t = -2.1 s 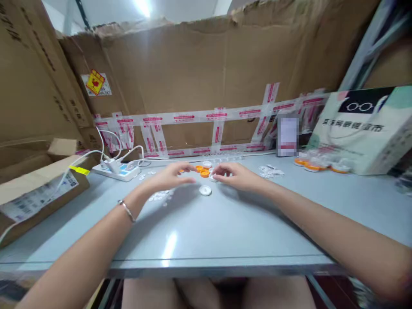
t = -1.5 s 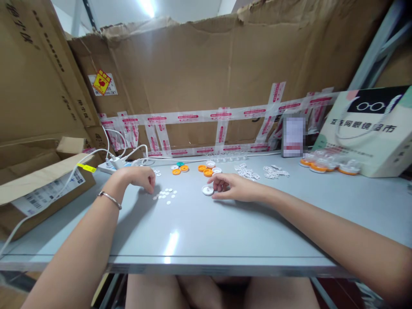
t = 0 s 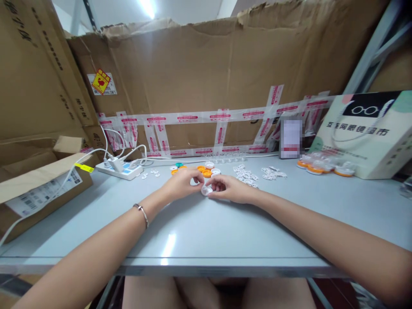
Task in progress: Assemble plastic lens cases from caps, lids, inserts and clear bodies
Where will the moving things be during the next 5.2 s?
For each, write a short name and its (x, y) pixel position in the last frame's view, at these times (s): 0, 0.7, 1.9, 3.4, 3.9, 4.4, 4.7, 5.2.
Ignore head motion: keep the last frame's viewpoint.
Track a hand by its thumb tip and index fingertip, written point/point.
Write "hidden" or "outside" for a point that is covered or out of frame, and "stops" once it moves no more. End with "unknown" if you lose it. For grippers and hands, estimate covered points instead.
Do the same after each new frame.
left hand: (203, 185)/(204, 187) (206, 189)/(207, 192) (203, 192)/(207, 192) (200, 193)/(206, 195) (171, 191)/(173, 192) (166, 203)/(168, 202) (166, 198)/(170, 202) (199, 192)/(198, 197)
right hand: (208, 196)/(204, 187) (206, 195)/(204, 190) (207, 194)/(207, 191) (207, 194)/(208, 197) (208, 192)/(208, 191) (207, 195)/(206, 187) (207, 194)/(204, 187) (205, 196)/(202, 188)

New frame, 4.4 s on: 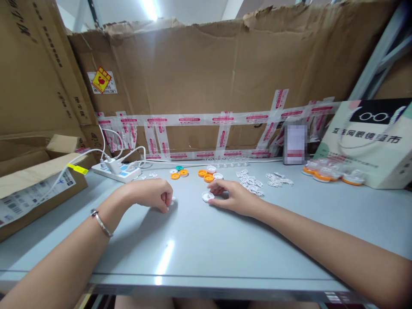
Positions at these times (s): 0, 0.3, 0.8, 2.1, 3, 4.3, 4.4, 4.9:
left hand: (165, 209)/(167, 209) (165, 204)/(169, 208) (201, 199)/(199, 204) (168, 199)/(173, 203) (208, 208)/(205, 193) (210, 206)/(208, 200) stops
right hand: (209, 203)/(209, 193) (209, 201)/(206, 194) (207, 203)/(204, 194) (210, 187)/(210, 183) (215, 195)/(211, 197) (217, 203)/(211, 206) (217, 203)/(211, 206) (218, 200)/(213, 198)

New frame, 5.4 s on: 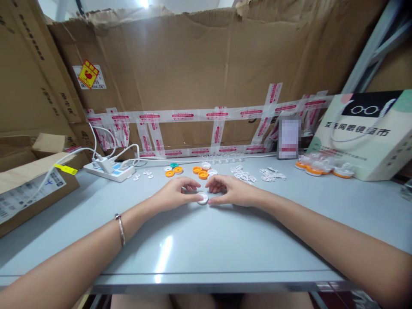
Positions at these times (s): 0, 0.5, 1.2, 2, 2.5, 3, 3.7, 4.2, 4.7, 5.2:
round white plastic lid: (203, 198) (203, 198) (208, 180) (207, 182) (206, 183) (207, 183) (206, 185) (203, 193) stops
round orange plastic cap: (203, 176) (203, 174) (197, 173) (200, 181) (201, 182) (202, 181) (201, 184) (199, 191) (200, 188) (200, 186)
left hand: (203, 198)/(201, 188) (205, 177)/(205, 176) (195, 177)/(197, 160) (201, 188)/(203, 175) (201, 189)/(204, 177) (202, 189)/(203, 176) (202, 190)/(205, 182) (198, 196)/(204, 190) (199, 190)/(199, 188) (200, 190)/(200, 184)
right hand: (208, 205)/(205, 191) (203, 206)/(202, 196) (206, 188)/(201, 175) (204, 189)/(197, 177) (204, 191)/(196, 178) (205, 192)/(196, 178) (202, 193)/(207, 182) (200, 200)/(206, 189) (200, 195)/(197, 192) (201, 195)/(196, 190)

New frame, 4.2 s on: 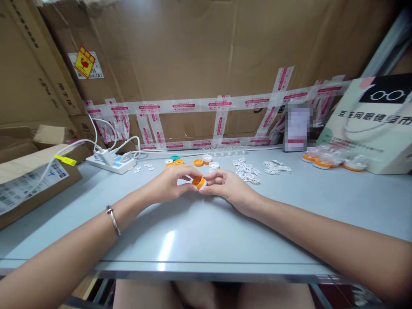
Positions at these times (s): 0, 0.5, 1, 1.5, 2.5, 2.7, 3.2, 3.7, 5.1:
round white plastic lid: (203, 185) (200, 185) (201, 182) (202, 179) (206, 175) stops
round orange plastic cap: (199, 182) (200, 180) (200, 177) (198, 175) (198, 168) (198, 168) (199, 170) (200, 173) (200, 174)
left hand: (197, 187)/(205, 181) (199, 181)/(199, 180) (200, 181)/(200, 176) (201, 176)/(199, 172) (196, 175)/(199, 165) (196, 178)/(200, 164) (198, 180)/(203, 165) (199, 180)/(204, 168) (198, 180)/(207, 171)
right hand: (200, 192)/(206, 180) (200, 186)/(197, 184) (200, 186)/(196, 181) (198, 185)/(198, 178) (199, 185)/(210, 172) (199, 185)/(210, 172) (199, 184)/(210, 173) (198, 185)/(209, 173) (198, 186)/(206, 173)

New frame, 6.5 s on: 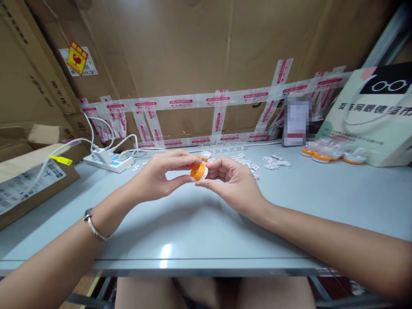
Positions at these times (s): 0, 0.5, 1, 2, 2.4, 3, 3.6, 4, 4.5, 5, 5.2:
round white plastic lid: (204, 173) (200, 175) (202, 172) (203, 171) (204, 171) (204, 172) (203, 173) (202, 175) (198, 178) stops
round orange plastic cap: (198, 172) (194, 173) (195, 167) (197, 168) (197, 168) (198, 170) (197, 172) (196, 174) (193, 175) (175, 194) (177, 197)
left hand: (194, 178)/(206, 168) (192, 180)/(204, 168) (192, 174)/(202, 164) (193, 174)/(203, 162) (195, 175)/(203, 162) (194, 175)/(203, 164) (194, 176)/(203, 168) (195, 179)/(201, 172) (198, 175)/(194, 174) (177, 198)/(179, 195) (179, 201)/(183, 196)

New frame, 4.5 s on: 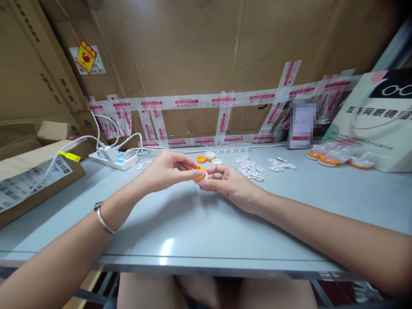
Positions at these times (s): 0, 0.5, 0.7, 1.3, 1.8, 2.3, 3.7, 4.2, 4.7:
round orange plastic cap: (200, 174) (180, 193) (182, 195) (183, 197) (183, 197) (183, 197) (183, 197) (183, 188) (194, 172)
left hand: (204, 174)/(200, 173) (182, 197)/(184, 194) (185, 199)/(188, 194) (196, 182)/(197, 184) (196, 180)/(195, 183) unknown
right hand: (200, 184)/(202, 175) (201, 189)/(205, 172) (201, 191)/(208, 175) (196, 196)/(207, 180) (198, 188)/(209, 176) (198, 190)/(209, 176) (202, 182)/(211, 170) (200, 188)/(212, 172) (199, 190)/(211, 176)

